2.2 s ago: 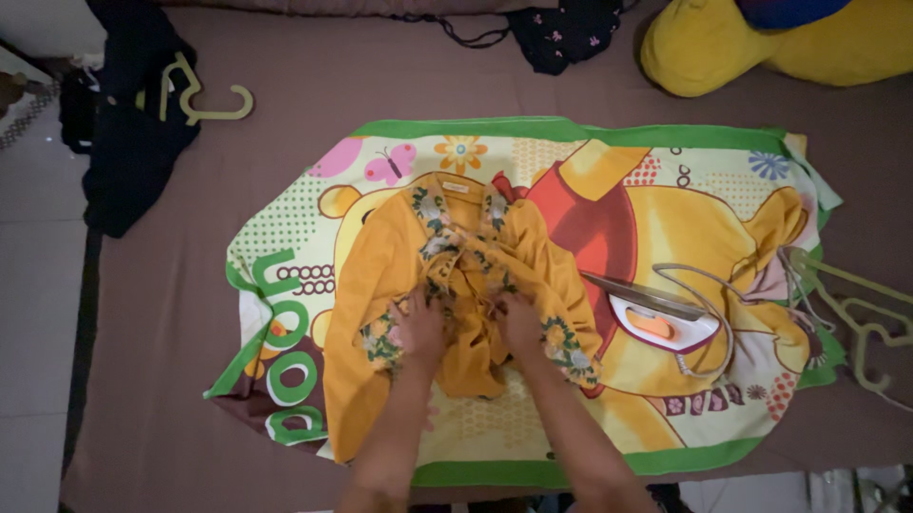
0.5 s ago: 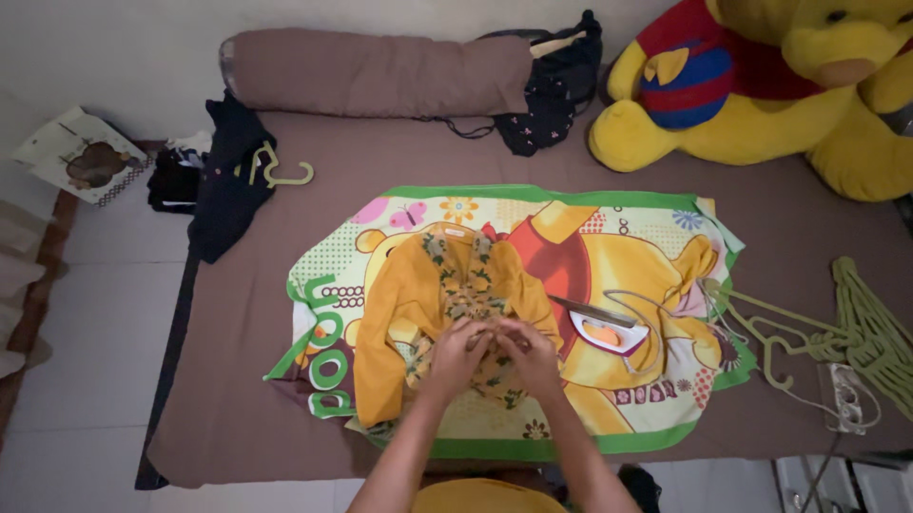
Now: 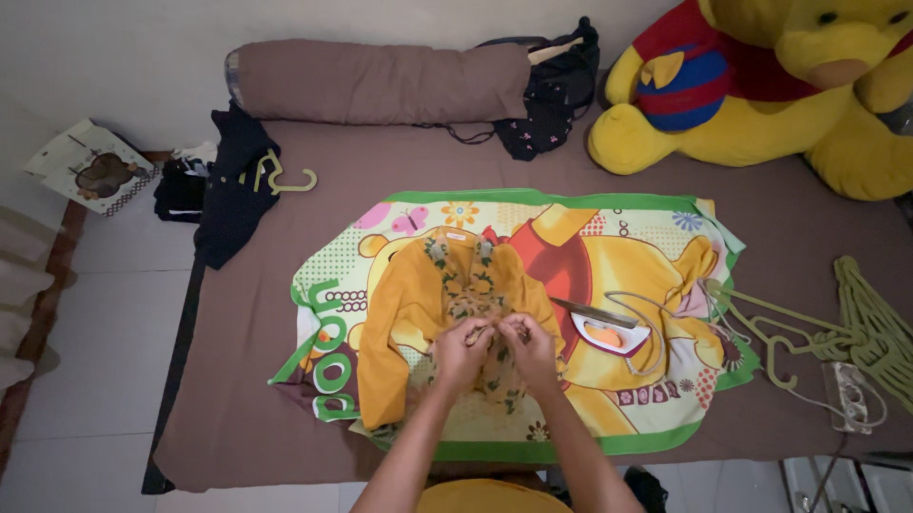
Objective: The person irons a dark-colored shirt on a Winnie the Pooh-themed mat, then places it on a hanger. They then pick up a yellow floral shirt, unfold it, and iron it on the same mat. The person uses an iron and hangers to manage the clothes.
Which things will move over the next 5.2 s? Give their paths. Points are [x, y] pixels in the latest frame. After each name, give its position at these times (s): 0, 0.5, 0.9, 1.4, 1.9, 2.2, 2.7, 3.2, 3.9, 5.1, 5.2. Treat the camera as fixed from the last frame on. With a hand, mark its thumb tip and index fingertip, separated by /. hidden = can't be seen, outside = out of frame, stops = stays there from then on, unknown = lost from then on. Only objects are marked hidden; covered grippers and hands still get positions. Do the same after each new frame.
yellow floral shirt: [454, 316] [450, 320] [460, 315] [460, 309] [460, 307] [459, 309] [463, 324] [455, 321] [471, 326] [458, 257] [457, 246]
left hand: [491, 329]/[489, 322] [496, 333]/[495, 328] [492, 327]/[490, 327] [497, 311]/[495, 312] [497, 317]/[493, 318] [495, 322]/[493, 327] [483, 312]/[480, 304] [464, 262]/[466, 265] [486, 190]/[491, 177] [460, 65]/[443, 4] [449, 81]/[425, 18]
right hand: [504, 327]/[503, 325] [504, 330]/[507, 321] [502, 338]/[501, 323] [506, 321]/[510, 311] [503, 321]/[506, 310] [501, 325]/[505, 314] [502, 310]/[510, 302] [504, 294]/[493, 302] [534, 267]/[541, 238] [530, 257]/[540, 251] [551, 231]/[552, 230]

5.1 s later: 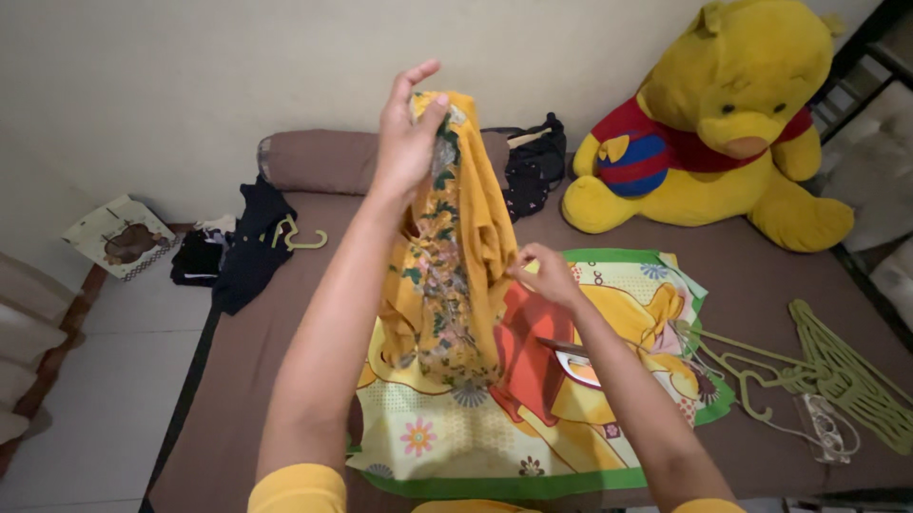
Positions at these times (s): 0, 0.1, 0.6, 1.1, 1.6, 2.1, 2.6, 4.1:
yellow floral shirt: [449, 256] [449, 249] [443, 222] [451, 228] [452, 229] [418, 230] [406, 241] [414, 328]
left hand: [449, 98]/[438, 62] [442, 109]/[426, 71] [429, 169]/[440, 122] [442, 166]/[410, 90] [447, 151]/[420, 78] [391, 176]/[378, 138] [382, 177]/[373, 170] [401, 283]/[394, 283]
right hand: [511, 272]/[520, 266] [529, 250]/[529, 250] [551, 256]/[551, 254] [482, 260]/[485, 250] [464, 280]/[472, 272] [579, 216]/[577, 213] [563, 228]/[558, 221] [608, 307]/[612, 307]

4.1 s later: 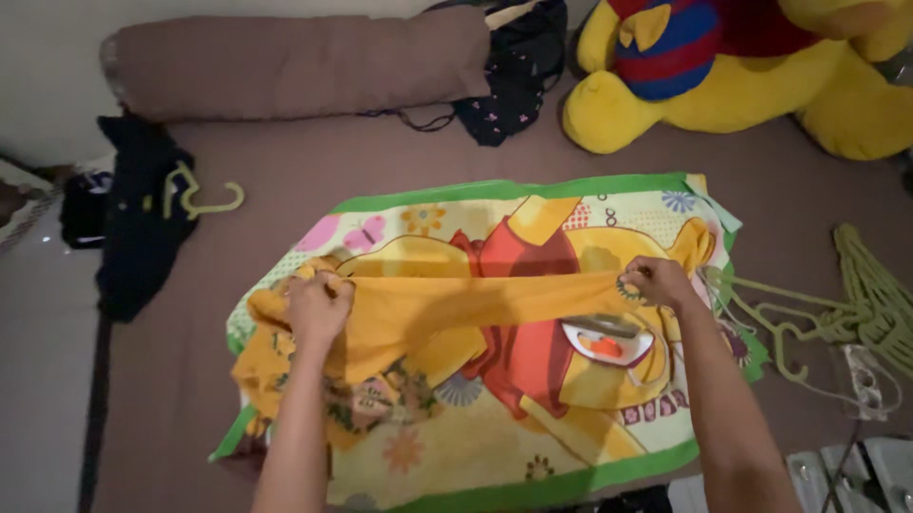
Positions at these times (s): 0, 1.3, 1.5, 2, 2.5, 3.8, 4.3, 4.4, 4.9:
yellow floral shirt: [374, 339] [373, 317] [374, 314] [380, 308] [382, 311] [382, 315] [378, 319] [374, 321] [358, 322]
white and magenta clothes iron: [608, 341] [608, 341] [608, 341] [608, 341] [608, 341] [608, 341] [608, 341] [605, 336] [573, 302]
left hand: [345, 284]/[336, 283] [453, 261]/[451, 259] [446, 251]/[445, 248] [501, 298]/[501, 268] [482, 296]/[496, 271] [462, 314]/[490, 288] [478, 319]/[488, 295] [479, 317]/[488, 293] [449, 302]/[446, 281]
right hand: [623, 278]/[627, 275] [593, 255]/[611, 269] [598, 260]/[604, 270] [591, 263]/[595, 257] [589, 270]/[586, 267] [630, 270]/[637, 249] [574, 365]/[576, 357] [578, 364]/[581, 351] [579, 296]/[586, 290]

